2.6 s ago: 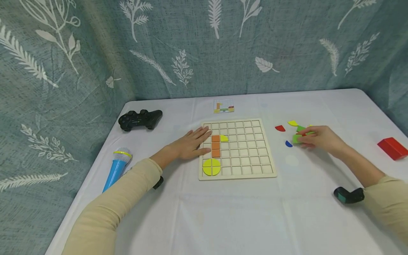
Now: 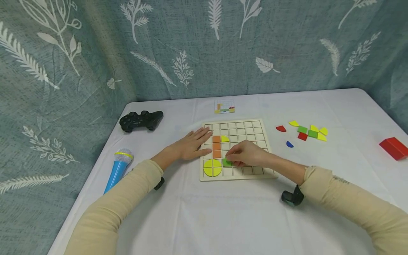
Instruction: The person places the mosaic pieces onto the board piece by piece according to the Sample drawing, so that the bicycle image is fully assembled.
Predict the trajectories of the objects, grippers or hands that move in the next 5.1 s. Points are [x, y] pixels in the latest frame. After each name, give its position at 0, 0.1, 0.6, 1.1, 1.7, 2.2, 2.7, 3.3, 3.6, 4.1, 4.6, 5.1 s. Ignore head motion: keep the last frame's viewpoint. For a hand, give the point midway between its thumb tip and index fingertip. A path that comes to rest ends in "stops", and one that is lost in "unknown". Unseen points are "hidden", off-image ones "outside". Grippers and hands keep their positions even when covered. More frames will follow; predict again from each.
green square tile: [313, 134] [313, 134] [313, 134] [313, 134] [313, 134] [313, 134] [313, 134] [310, 137] [310, 137] [308, 135] [296, 141] [271, 151]
right hand: [218, 158] [218, 157] [233, 150] [262, 138] [292, 122] [302, 119] [304, 121] [296, 131] [295, 134] [295, 134] [281, 138] [261, 148]

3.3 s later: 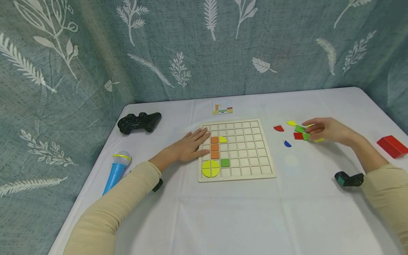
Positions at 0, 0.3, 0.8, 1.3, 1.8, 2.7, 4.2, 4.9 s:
green square tile: [307, 136] [307, 137] [306, 135] [294, 141] [269, 150] [238, 161] [235, 162] [235, 162]
right hand: [293, 130] [293, 134] [292, 134] [279, 138] [258, 147] [229, 158] [260, 138] [287, 126]

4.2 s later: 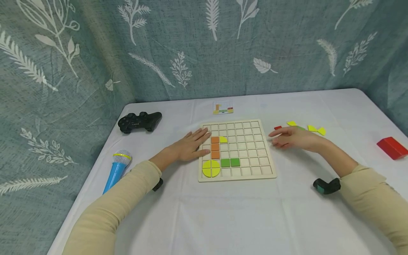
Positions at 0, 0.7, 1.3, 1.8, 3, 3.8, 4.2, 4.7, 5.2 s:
green square tile: [300, 130] [300, 130] [300, 130] [303, 130] [263, 150] [246, 161] stops
right hand: [261, 138] [287, 126] [286, 128] [288, 129] [254, 147] [237, 158] [236, 157] [251, 141] [272, 133]

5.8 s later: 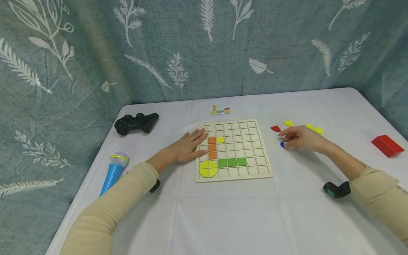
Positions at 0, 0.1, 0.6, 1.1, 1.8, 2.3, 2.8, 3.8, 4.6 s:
blue semicircle tile: [282, 145] [282, 144] [284, 142] [279, 142] [262, 155] [253, 159] [243, 168] [234, 171] [232, 170]
right hand: [271, 140] [270, 141] [269, 142] [265, 144] [252, 157] [244, 161] [238, 171] [229, 169] [227, 169]

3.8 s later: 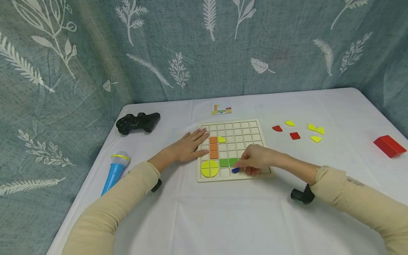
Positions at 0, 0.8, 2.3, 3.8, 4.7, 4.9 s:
yellow quarter-circle tile: [316, 139] [316, 139] [316, 139] [298, 143] [268, 159] [266, 158]
right hand: [231, 168] [228, 169] [306, 125] [284, 140] [257, 156] [256, 156]

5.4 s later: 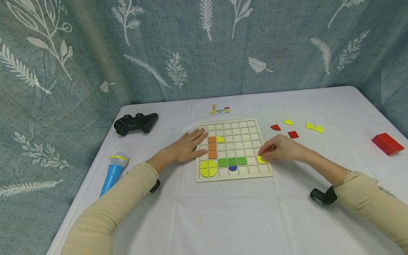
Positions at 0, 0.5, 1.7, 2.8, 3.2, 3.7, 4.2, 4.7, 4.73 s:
yellow quarter-circle tile: [319, 129] [319, 129] [319, 129] [308, 127] [290, 137] [275, 144] [266, 148] [256, 156] [256, 156]
right hand: [251, 156] [260, 144] [309, 123] [294, 125] [278, 135] [265, 143] [256, 146] [245, 151] [244, 151]

